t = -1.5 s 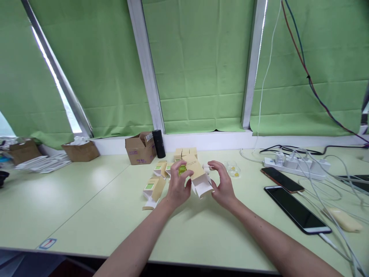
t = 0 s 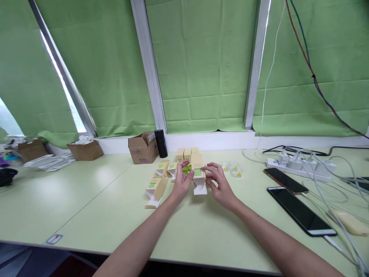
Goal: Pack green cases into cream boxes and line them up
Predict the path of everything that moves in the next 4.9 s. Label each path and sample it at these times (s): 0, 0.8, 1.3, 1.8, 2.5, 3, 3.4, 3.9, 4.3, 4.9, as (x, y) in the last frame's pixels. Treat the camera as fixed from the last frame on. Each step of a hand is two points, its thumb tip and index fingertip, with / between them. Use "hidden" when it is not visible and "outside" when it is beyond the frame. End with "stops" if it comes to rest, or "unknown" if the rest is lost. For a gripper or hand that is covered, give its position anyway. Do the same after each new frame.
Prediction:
cream box with green label: (198, 176) (200, 174) (200, 174) (204, 172) (202, 173) (199, 172) (198, 171) stops
left hand: (193, 170)/(189, 162) (198, 176)/(197, 167) (199, 176)/(197, 167) (199, 179)/(199, 165) (201, 180)/(198, 164) (198, 176)/(194, 166) (198, 175)/(194, 166) (200, 178)/(198, 166) (200, 176)/(198, 167) (200, 175)/(198, 169)

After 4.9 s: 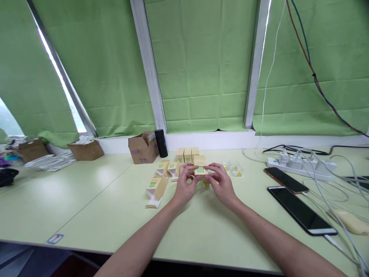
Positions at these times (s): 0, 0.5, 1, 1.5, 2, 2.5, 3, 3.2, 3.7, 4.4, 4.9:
cream box with green label: (201, 168) (199, 162) (192, 164) (194, 175) (197, 182) (197, 182) (199, 185) (202, 185) stops
green case with clear lid: (206, 184) (206, 184) (206, 184) (207, 179) (212, 177) (212, 177) (212, 177) (213, 176) (209, 165) (209, 169) (208, 170)
left hand: (200, 174)/(198, 168) (199, 174)/(197, 162) (195, 170)/(187, 160) (193, 179)/(189, 169) (196, 184)/(192, 170) (194, 173)/(195, 171) (192, 179)/(196, 167) (192, 181)/(196, 168) (194, 183)/(199, 169) stops
right hand: (207, 175)/(204, 169) (204, 179)/(201, 166) (204, 185)/(199, 167) (210, 183)/(207, 170) (214, 182)/(212, 173) (214, 181)/(211, 174) (215, 181)/(212, 173) (216, 179)/(213, 171) (212, 169)/(211, 159) (211, 172)/(208, 164) (211, 174)/(207, 166)

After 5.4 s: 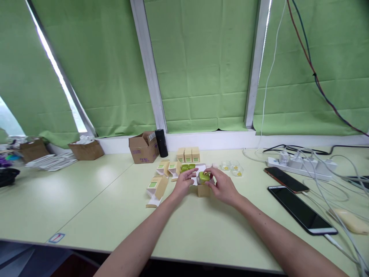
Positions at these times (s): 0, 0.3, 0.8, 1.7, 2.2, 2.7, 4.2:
left hand: (194, 184)/(199, 170) (193, 184)/(199, 170) (193, 184)/(200, 170) (194, 183)/(200, 170) (198, 178)/(199, 170) (204, 178)/(199, 172) (203, 178)/(196, 171)
right hand: (209, 182)/(204, 175) (206, 181)/(205, 179) (206, 179)/(204, 180) (215, 171)/(212, 173) (212, 176)/(211, 172) (212, 176)/(212, 171) (205, 179)/(207, 173)

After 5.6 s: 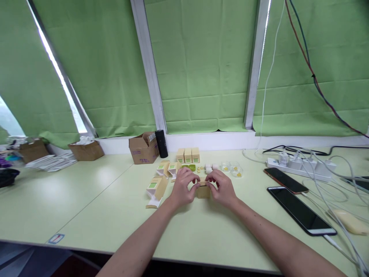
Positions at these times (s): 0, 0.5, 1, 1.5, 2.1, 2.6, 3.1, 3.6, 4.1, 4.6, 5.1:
cream box with green label: (203, 189) (203, 189) (203, 189) (203, 188) (203, 186) (203, 183) (203, 183) (202, 181) (206, 153) (204, 158) (203, 157)
left hand: (199, 184)/(200, 183) (198, 185)/(199, 186) (198, 187)/(200, 189) (196, 178)/(200, 177) (195, 174)/(198, 174) (191, 173)/(193, 183) (198, 183)/(200, 171) (187, 182)/(193, 173) (189, 183)/(196, 177) (192, 187)/(201, 182) (194, 187)/(202, 182)
right hand: (209, 183)/(207, 183) (210, 186)/(208, 187) (211, 188)/(209, 189) (212, 189)/(207, 183) (210, 188)/(208, 179) (215, 183)/(217, 185) (216, 186)/(216, 186) (208, 188)/(207, 177) (209, 156)/(209, 148) (208, 158)/(208, 153) (206, 164)/(202, 160)

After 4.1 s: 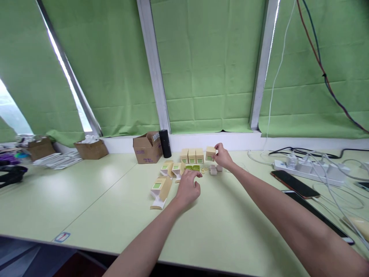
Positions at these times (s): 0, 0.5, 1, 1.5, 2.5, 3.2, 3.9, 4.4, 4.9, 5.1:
open green case: (188, 174) (188, 174) (188, 174) (188, 174) (188, 174) (188, 174) (195, 174) (210, 176) stops
left hand: (194, 184)/(202, 178) (198, 189)/(206, 183) (199, 189)/(208, 183) (200, 189)/(209, 184) (201, 189)/(207, 188) unknown
right hand: (214, 156)/(215, 148) (213, 159)/(213, 154) (211, 165)/(206, 161) (210, 163)/(206, 160) (211, 183)/(209, 179) (212, 191)/(208, 188) (212, 187)/(209, 180) (213, 182)/(210, 168) (212, 181)/(212, 168) (213, 180)/(213, 167)

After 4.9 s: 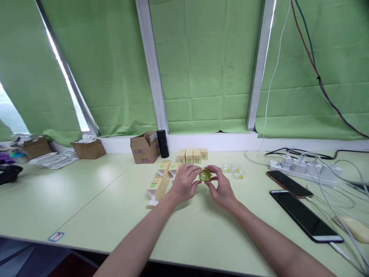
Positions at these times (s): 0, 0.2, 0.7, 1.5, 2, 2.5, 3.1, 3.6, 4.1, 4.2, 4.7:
open green case: (205, 175) (205, 174) (203, 172) (205, 175) (200, 175) (192, 169) (193, 169) (197, 173) (200, 175) (200, 176) (203, 178)
small yellow insert: (200, 172) (200, 172) (200, 172) (200, 172) (200, 172) (200, 172) (203, 174) (206, 177) stops
left hand: (199, 180)/(204, 171) (201, 179)/(203, 171) (199, 174)/(201, 172) (197, 174)/(201, 171) (196, 178)/(203, 170) (194, 176)/(191, 165) (196, 176)/(192, 165) (199, 179)/(197, 168) (201, 183)/(200, 170) (201, 183)/(200, 170) (204, 185)/(203, 172)
right hand: (207, 180)/(207, 167) (208, 180)/(208, 167) (207, 181)/(208, 168) (205, 181)/(206, 171) (207, 181)/(205, 172) (206, 180)/(200, 177) (209, 186)/(203, 185) (207, 178)/(205, 177) (212, 175)/(213, 175) (211, 176)/(213, 174) (211, 179)/(207, 177)

